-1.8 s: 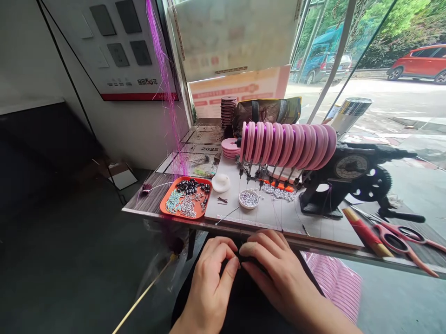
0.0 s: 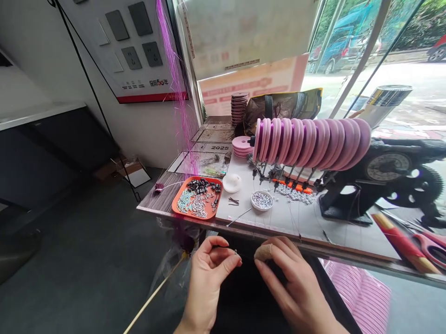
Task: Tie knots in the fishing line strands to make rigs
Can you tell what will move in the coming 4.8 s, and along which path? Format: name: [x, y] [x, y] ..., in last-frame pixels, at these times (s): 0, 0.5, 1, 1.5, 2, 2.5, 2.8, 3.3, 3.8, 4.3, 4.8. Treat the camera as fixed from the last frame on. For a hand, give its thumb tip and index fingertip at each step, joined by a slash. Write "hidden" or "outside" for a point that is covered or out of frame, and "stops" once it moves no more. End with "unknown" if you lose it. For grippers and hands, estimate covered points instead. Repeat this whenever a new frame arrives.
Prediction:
thin fishing line strand: [254, 262] [251, 260] [249, 261] [257, 239] [241, 221] [239, 222] [239, 221] [255, 223] [257, 220] stops
small metal swivel: [236, 252] [242, 258] [249, 261] [256, 240] [241, 221] [238, 221] [238, 220] hidden hidden hidden hidden
left hand: [240, 253]/[227, 244] [240, 260]/[228, 255] [244, 265]/[244, 264] [240, 257]/[237, 249] [234, 241]/[230, 215] [231, 248]/[235, 219] [231, 249]/[234, 219] [225, 249]/[233, 219] [226, 242]/[234, 216] stops
right hand: [260, 260]/[259, 270] [259, 261]/[257, 271] [253, 258]/[252, 270] [258, 237]/[258, 245] [244, 220]/[244, 228] [241, 220]/[241, 228] [241, 220]/[241, 228] [276, 220]/[282, 234] [291, 218]/[292, 229] [296, 217]/[297, 226] [300, 217]/[304, 226]

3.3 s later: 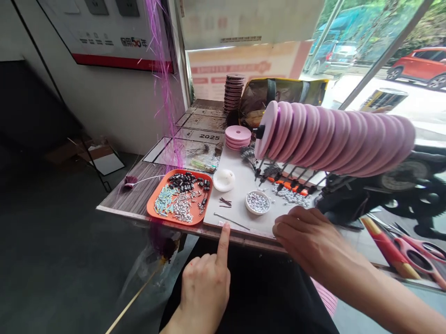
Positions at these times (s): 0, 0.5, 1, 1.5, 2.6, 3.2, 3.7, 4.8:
thin fishing line strand: [251, 232] [253, 228] [254, 228] [255, 228] [256, 228] [257, 230] [284, 226] [244, 249]
left hand: [213, 262]/[225, 226] [215, 254]/[225, 222] [215, 253]/[227, 222] [215, 254]/[226, 222] [216, 251]/[224, 219] [214, 258]/[225, 223] [217, 262]/[219, 224] [238, 251]/[232, 257]
right hand: [280, 232]/[284, 248] [293, 228]/[295, 242] [300, 228]/[301, 238] [304, 228]/[309, 239] [304, 229]/[311, 240] [300, 232]/[307, 244] [299, 238]/[305, 255] [254, 250]/[254, 260]

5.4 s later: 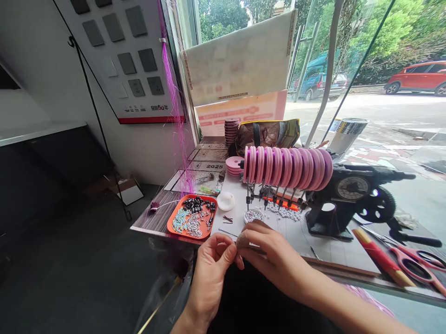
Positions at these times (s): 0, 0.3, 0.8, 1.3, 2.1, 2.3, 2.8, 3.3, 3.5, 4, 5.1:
thin fishing line strand: [236, 243] [235, 247] [236, 243] [240, 238] [239, 242] [240, 245] [239, 254] [238, 253] [238, 253] [240, 256] [246, 255]
left hand: [238, 244]/[235, 248] [236, 243]/[227, 228] [236, 238]/[227, 231] [234, 237]/[233, 231] [238, 242]/[236, 246] [241, 248]/[235, 251] [241, 256]/[226, 241] [241, 255]/[227, 243] [241, 253]/[227, 243] [242, 260]/[228, 247] [249, 255]/[247, 269]
right hand: [238, 249]/[242, 263] [235, 252]/[240, 265] [237, 249]/[242, 262] [241, 234]/[248, 246] [241, 243]/[247, 252] [241, 246]/[247, 259] [239, 256]/[244, 267] [238, 254]/[247, 268] [241, 252]/[247, 267] [240, 256]/[248, 270] [247, 253]/[254, 269]

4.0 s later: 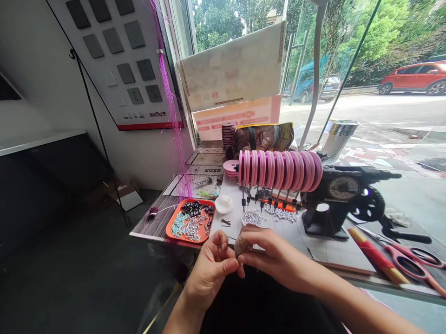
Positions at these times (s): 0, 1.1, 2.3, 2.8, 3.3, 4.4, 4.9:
thin fishing line strand: [236, 258] [242, 257] [236, 266] [236, 270] [236, 269] [252, 260] [282, 273]
left hand: [238, 262]/[226, 249] [245, 257]/[244, 272] [240, 271]/[242, 278] [235, 276]/[236, 275] [240, 277]/[241, 276] [252, 280]/[250, 277] [285, 283]/[285, 292]
right hand: [236, 259]/[244, 272] [244, 256]/[251, 271] [236, 263]/[246, 278] [235, 269]/[239, 279] [236, 268]/[240, 275] [335, 247]/[335, 251] [289, 306]/[278, 312]

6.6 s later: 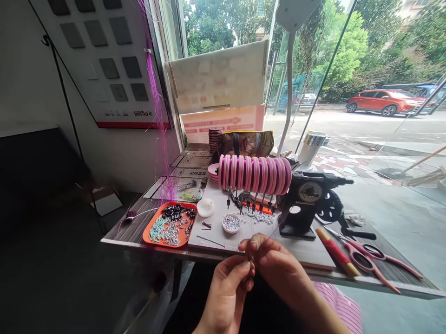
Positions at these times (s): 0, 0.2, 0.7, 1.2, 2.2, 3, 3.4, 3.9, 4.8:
thin fishing line strand: [251, 256] [251, 262] [252, 262] [235, 239] [237, 229] [251, 249] [255, 253] [259, 260] [260, 258]
left hand: [252, 262]/[250, 263] [253, 264]/[255, 272] [255, 265]/[258, 273] [242, 245]/[245, 255] [240, 242]/[248, 248] [252, 252]/[247, 249] [252, 255]/[248, 252] [259, 262]/[259, 267] [257, 265]/[252, 262]
right hand: [262, 260]/[252, 251] [260, 267]/[252, 260] [259, 273]/[250, 278] [237, 233]/[239, 242] [238, 221]/[234, 225] [255, 268]/[256, 269] [266, 272]/[263, 277] [261, 266]/[256, 259] [272, 283]/[263, 282]

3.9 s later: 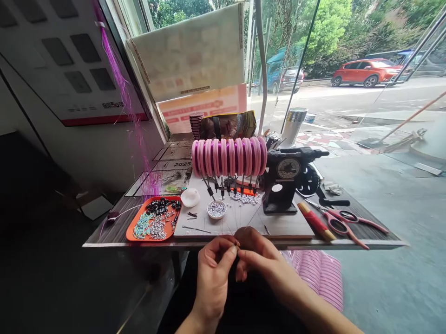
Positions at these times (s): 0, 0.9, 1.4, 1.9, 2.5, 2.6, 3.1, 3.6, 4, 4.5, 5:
thin fishing line strand: [238, 245] [239, 242] [236, 250] [210, 230] [213, 224] [214, 223] [216, 225] [226, 241] [223, 239] [215, 227] [224, 240]
left hand: [238, 246]/[238, 252] [236, 250]/[231, 248] [236, 251]/[238, 260] [226, 239]/[224, 249] [215, 240]/[223, 235] [217, 240]/[225, 235] [218, 233]/[223, 238] [226, 243]/[220, 243] [229, 242]/[226, 244] [224, 243]/[234, 244] [224, 243]/[212, 243]
right hand: [238, 251]/[236, 244] [249, 265]/[243, 265] [244, 271]/[244, 287] [203, 228]/[207, 235] [206, 212]/[208, 219] [203, 210]/[208, 218] [217, 222]/[209, 221] [233, 258]/[236, 260] [224, 260]/[228, 274] [207, 225]/[214, 228] [225, 259]/[230, 262]

